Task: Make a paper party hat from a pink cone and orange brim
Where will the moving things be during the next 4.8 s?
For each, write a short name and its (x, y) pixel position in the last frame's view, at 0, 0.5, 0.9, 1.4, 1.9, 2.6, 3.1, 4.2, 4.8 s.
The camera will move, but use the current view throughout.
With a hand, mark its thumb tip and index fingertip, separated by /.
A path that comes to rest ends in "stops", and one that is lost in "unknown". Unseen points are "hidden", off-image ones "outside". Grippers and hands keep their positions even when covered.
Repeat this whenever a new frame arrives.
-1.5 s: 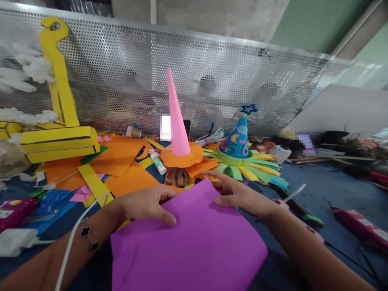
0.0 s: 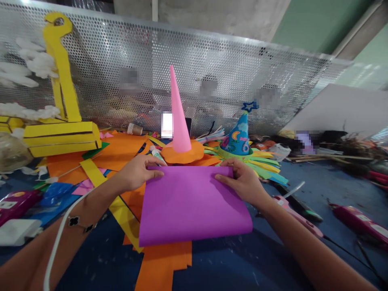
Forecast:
purple paper sheet: (193, 204) (198, 202) (199, 193) (194, 195) (192, 195) (191, 243) (187, 223) (186, 218) (187, 218)
left hand: (167, 175)/(168, 168) (169, 173)/(169, 166) (167, 169)/(167, 159) (163, 163)/(164, 159) (164, 162)/(164, 158) (154, 203)/(155, 194) (155, 189)/(161, 186) (156, 187)/(161, 184) (159, 186)/(168, 185)
right hand: (214, 174)/(221, 168) (221, 167)/(224, 163) (226, 165)/(228, 162) (222, 169)/(223, 165) (222, 168)/(223, 167) (213, 205)/(215, 204) (210, 191)/(204, 189) (207, 190)/(203, 188) (207, 190)/(201, 189)

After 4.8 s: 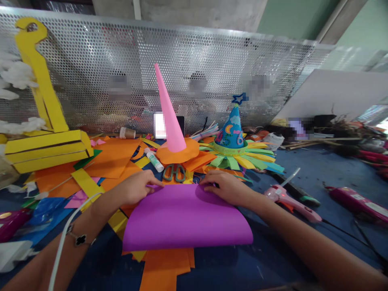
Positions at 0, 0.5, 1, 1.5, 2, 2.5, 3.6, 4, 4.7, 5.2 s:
purple paper sheet: (187, 218) (187, 217) (185, 220) (184, 223) (171, 221) (185, 220) (187, 221) (187, 221) (185, 227) (187, 226)
left hand: (156, 188)/(166, 186) (166, 194)/(159, 199) (169, 198)/(174, 192) (167, 197)/(175, 193) (168, 198)/(173, 193) (168, 198)/(173, 193) (174, 229)/(178, 195) (174, 236)/(180, 195) unknown
right hand: (205, 187)/(199, 187) (205, 188)/(200, 188) (206, 186)/(201, 188) (188, 192)/(190, 195) (173, 224)/(190, 224) outside outside outside (251, 285)/outside (223, 257)/(232, 261)

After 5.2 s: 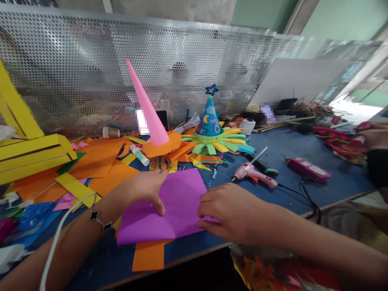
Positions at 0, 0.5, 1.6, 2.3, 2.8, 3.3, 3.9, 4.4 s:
purple paper sheet: (172, 205) (169, 202) (171, 204) (169, 193) (172, 194) (166, 202) (166, 201) (170, 206)
left hand: (161, 215)/(166, 180) (168, 219)/(161, 221) (153, 243)/(136, 229) (160, 238)/(149, 225) unknown
right hand: (199, 222)/(206, 224) (179, 230)/(178, 215) (179, 226)/(175, 210) (186, 223)/(178, 222) (174, 217)/(176, 225) (181, 234)/(179, 218) (176, 231)/(180, 218) (176, 229)/(180, 217)

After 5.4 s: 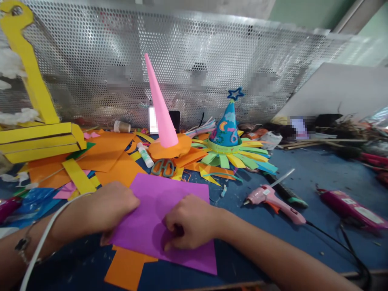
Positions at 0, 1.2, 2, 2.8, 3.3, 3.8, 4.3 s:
purple paper sheet: (164, 222) (165, 209) (167, 196) (174, 190) (162, 190) (178, 192) (204, 194)
right hand: (168, 251)/(177, 235) (164, 247)/(172, 235) (175, 222)/(178, 227) (210, 203)/(213, 206) (209, 204)/(210, 207) (203, 195)/(209, 203) (213, 194)/(214, 200)

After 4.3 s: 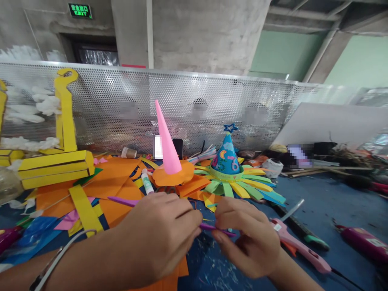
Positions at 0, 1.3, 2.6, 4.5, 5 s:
purple paper sheet: (206, 227) (205, 192) (182, 167) (152, 211) (161, 203)
right hand: (215, 227)/(216, 233) (262, 170)/(264, 176) (219, 174)/(215, 166) (182, 232)/(182, 187) (189, 218)/(200, 173)

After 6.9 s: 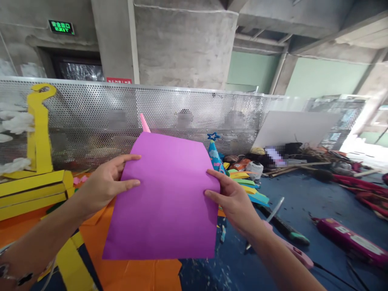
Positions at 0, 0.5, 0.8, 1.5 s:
purple paper sheet: (167, 196) (173, 179) (175, 185) (157, 196)
left hand: (143, 178)/(140, 157) (139, 178)/(141, 165) (134, 185)/(136, 180) (135, 208)/(140, 210)
right hand: (205, 189)/(206, 170) (210, 185)/(210, 173) (214, 185)/(212, 177) (169, 211)/(166, 207)

